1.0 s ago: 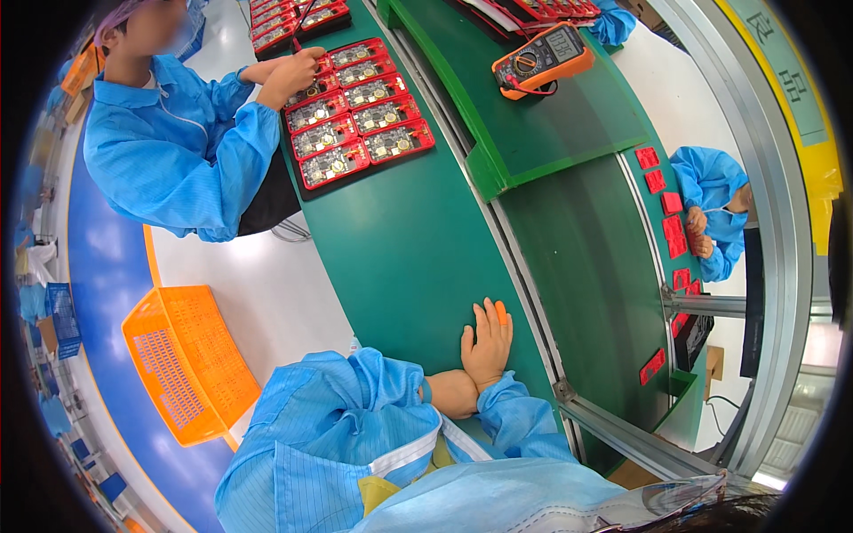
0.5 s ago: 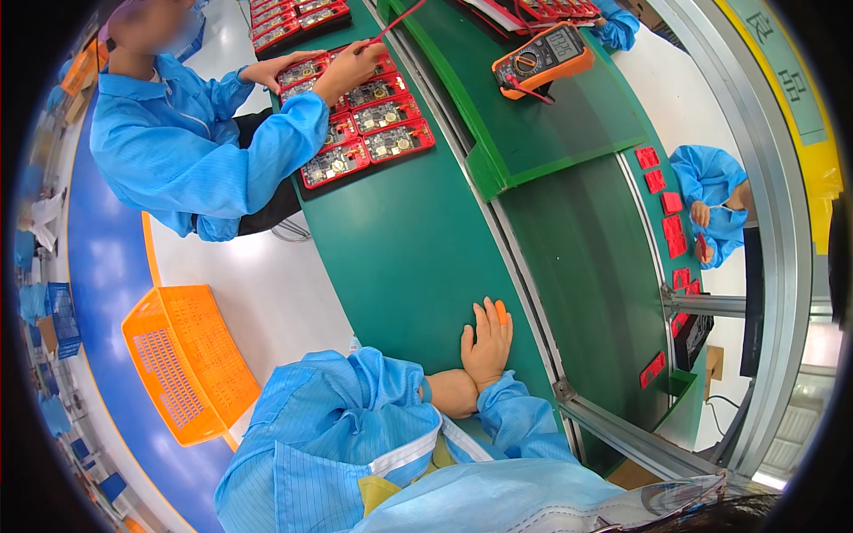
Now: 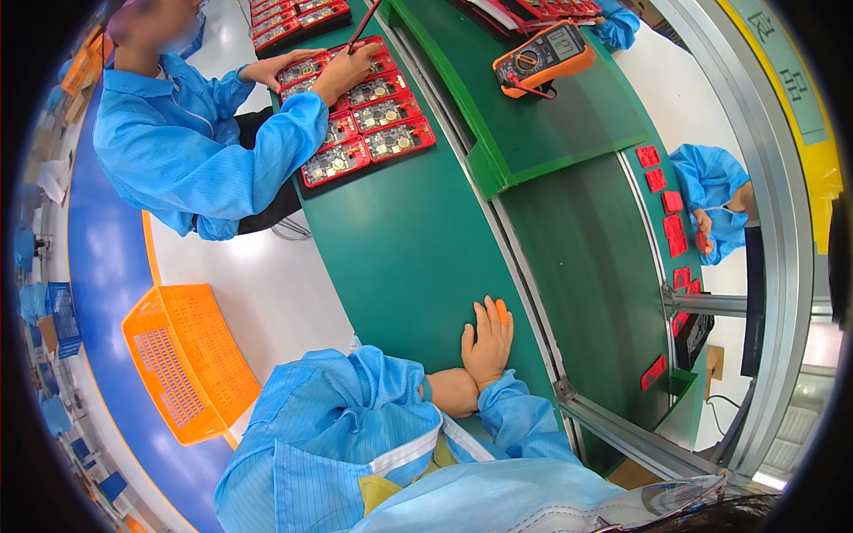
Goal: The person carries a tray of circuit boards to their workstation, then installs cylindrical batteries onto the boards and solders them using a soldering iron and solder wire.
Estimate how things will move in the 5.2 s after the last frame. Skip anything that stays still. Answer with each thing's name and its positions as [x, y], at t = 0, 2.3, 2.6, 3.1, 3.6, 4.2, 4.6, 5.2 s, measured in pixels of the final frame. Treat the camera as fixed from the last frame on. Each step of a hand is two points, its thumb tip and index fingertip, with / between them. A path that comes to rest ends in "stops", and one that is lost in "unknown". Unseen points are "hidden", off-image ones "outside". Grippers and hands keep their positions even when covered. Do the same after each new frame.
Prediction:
black tray of red-cased circuit boards: [356, 113] [356, 113] [356, 113] [356, 113] [356, 113] [432, 172] [419, 135] [447, 121]
left hand: [474, 407]/[479, 403] [472, 408]/[474, 405] [470, 434]/[469, 430] [359, 299]/[359, 298] [362, 254]/[358, 252] [348, 188]/[349, 190] [385, 70]/[385, 63] [422, 67]/[422, 79]

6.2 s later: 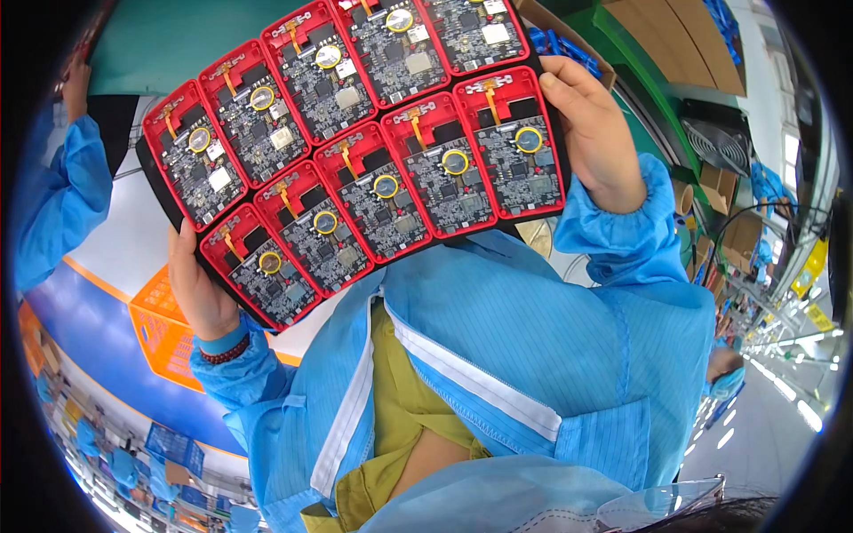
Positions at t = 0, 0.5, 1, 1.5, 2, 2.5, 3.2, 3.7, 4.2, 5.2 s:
black tray of red-cased circuit boards: [360, 140] [348, 113] [235, 240] [204, 384] [247, 281] [334, 200] [394, 204] [396, 163] [312, 132] [359, 85]
left hand: [183, 221]/[197, 197] [184, 208]/[196, 178] [172, 256]/[184, 222] [175, 296]/[184, 262] [277, 243]/[304, 236] [219, 170]/[229, 149] [227, 145]/[247, 103] [231, 141]/[257, 106] [223, 100]/[221, 59] outside
right hand: [547, 70]/[519, 63] [529, 59]/[503, 54] [507, 107]/[483, 97] [441, 141]/[452, 98] [375, 77]/[387, 36] [435, 246]/[467, 221] [453, 263]/[495, 234] [449, 262]/[496, 232] [424, 204]/[465, 179] outside

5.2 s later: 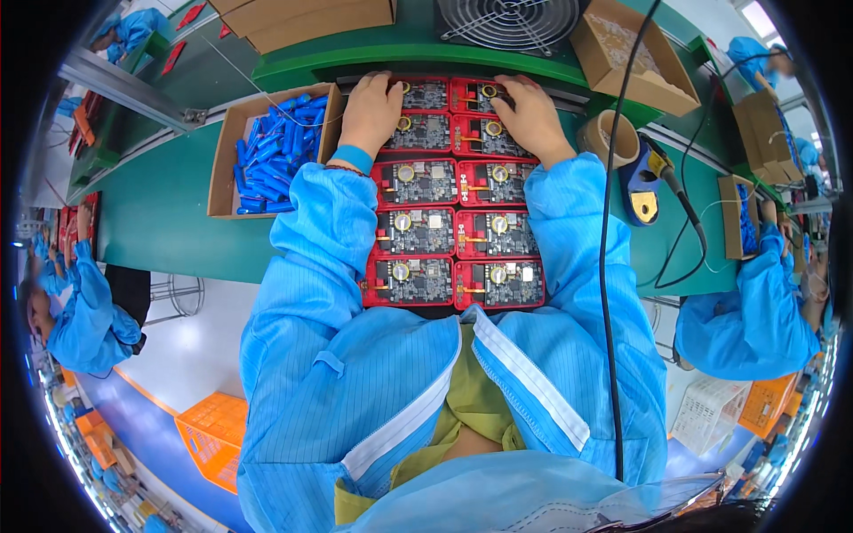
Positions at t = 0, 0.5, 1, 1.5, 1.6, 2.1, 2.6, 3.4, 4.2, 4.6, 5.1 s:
black soldering iron: [676, 188] [676, 188] [676, 188] [676, 188] [676, 188] [676, 188] [676, 188] [670, 201] [655, 218] [637, 241] [559, 313]
thin silver solder wire: [269, 99] [269, 99] [292, 172] [309, 189] [303, 192] [379, 133] [300, 152] [264, 198] [282, 170] [249, 192] [318, 222]
left hand: [397, 82]/[388, 74] [393, 84]/[385, 62] [421, 259]/[432, 162] [385, 283]/[411, 178] [362, 286]/[409, 185] [343, 337]/[456, 303] [429, 278]/[434, 274] [382, 256]/[389, 246] [385, 249]/[387, 247] [372, 271]/[372, 267] [422, 295]/[423, 292]
right hand: [497, 99]/[502, 77] [490, 102]/[491, 77] [433, 220]/[431, 196] [434, 252]/[434, 242] [441, 247]/[438, 240] [430, 325]/[413, 308] [519, 273]/[503, 284] [684, 191]/[669, 183] [652, 212]/[653, 194] [643, 251]/[633, 232] [555, 327]/[553, 311]

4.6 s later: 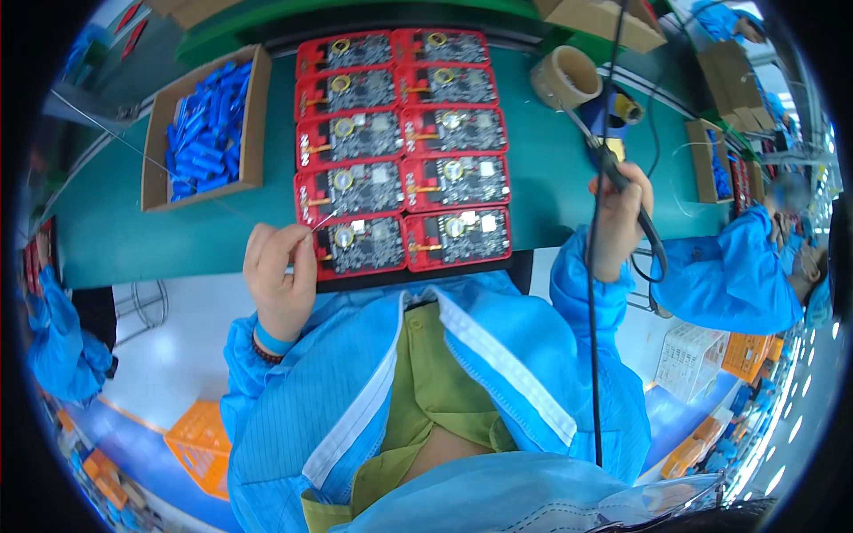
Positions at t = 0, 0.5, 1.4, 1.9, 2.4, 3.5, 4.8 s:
black soldering iron: [618, 180] [530, 265] [515, 261] [517, 261] [512, 259] [538, 180] [556, 148]
thin silver solder wire: [173, 173] [256, 196] [260, 183] [266, 180] [269, 176] [275, 97] [276, 84]
left hand: [306, 239]/[304, 233] [370, 260]/[370, 256] [369, 252]/[370, 246] [374, 252]/[375, 244] [379, 247]/[380, 238] [381, 159]/[377, 157] [375, 133]/[368, 132]
right hand: [633, 185]/[618, 165] [540, 283]/[533, 264] [512, 279]/[509, 255] [517, 279]/[513, 258] [511, 277]/[509, 255] [524, 186]/[520, 177] [555, 155]/[543, 145]

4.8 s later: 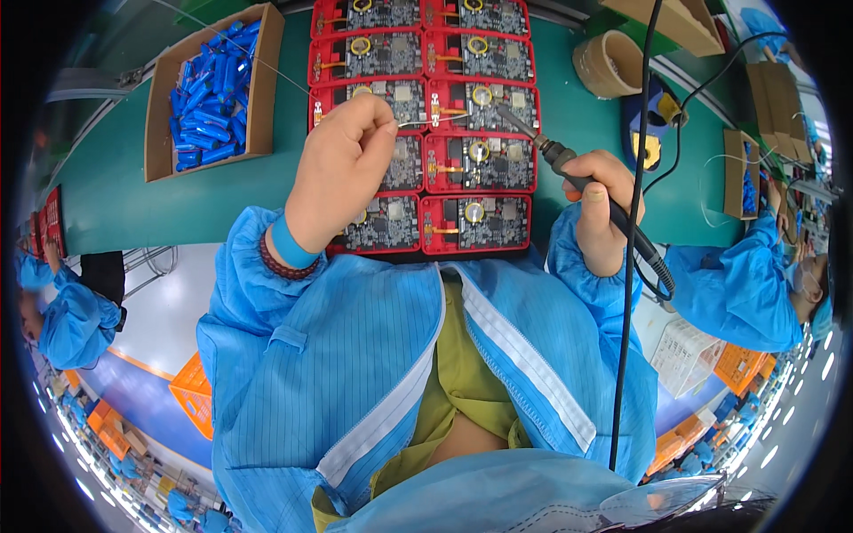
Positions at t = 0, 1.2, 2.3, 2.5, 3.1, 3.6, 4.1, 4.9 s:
black soldering iron: [581, 177] [547, 138] [567, 95] [555, 83] [544, 77] [548, 75] [559, 41] [550, 35]
thin silver solder wire: [283, 76] [307, 30] [307, 6] [312, 3] outside outside outside outside
left hand: [391, 132]/[383, 130] [406, 86]/[398, 86] [407, 45]/[402, 45] [404, 41]/[399, 42] [406, 39]/[405, 39] [412, 33]/[409, 33] outside unknown
right hand: [578, 185]/[568, 167] [532, 130]/[528, 125] [558, 83]/[545, 80] [542, 68]/[531, 65] [529, 63]/[519, 61] [534, 60]/[524, 58] [535, 13]/[523, 15] [520, 9]/[507, 10]

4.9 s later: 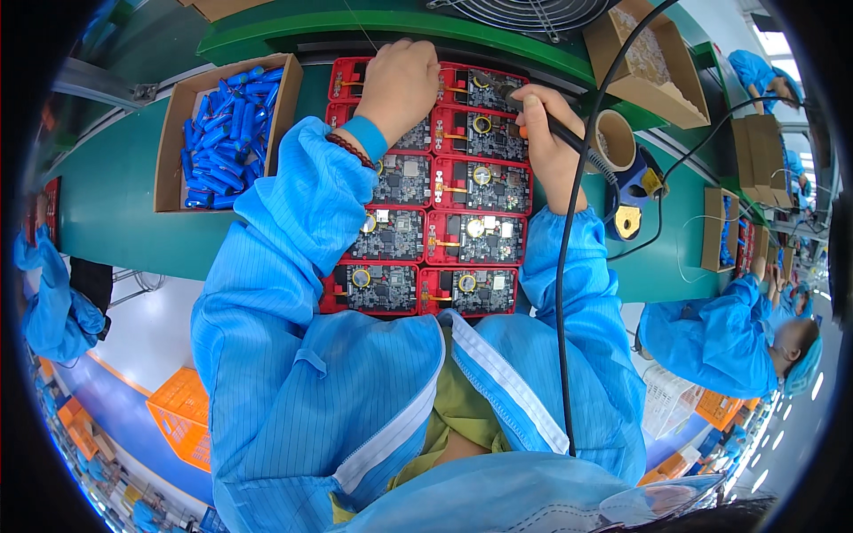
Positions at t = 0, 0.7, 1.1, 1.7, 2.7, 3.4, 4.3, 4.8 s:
black soldering iron: [550, 123] [559, 128] [509, 130] [445, 99] [429, 96] [433, 101] [427, 149] [428, 151]
thin silver solder wire: [360, 39] [362, 39] [253, 56] [243, 78] [330, 97] hidden [252, 120] [254, 120]
right hand: [526, 97]/[515, 94] [532, 98]/[521, 97] [492, 114]/[478, 110] [405, 79]/[401, 81] [390, 80]/[386, 79] [397, 85]/[390, 85] [398, 137]/[393, 137] [396, 139]/[390, 135]

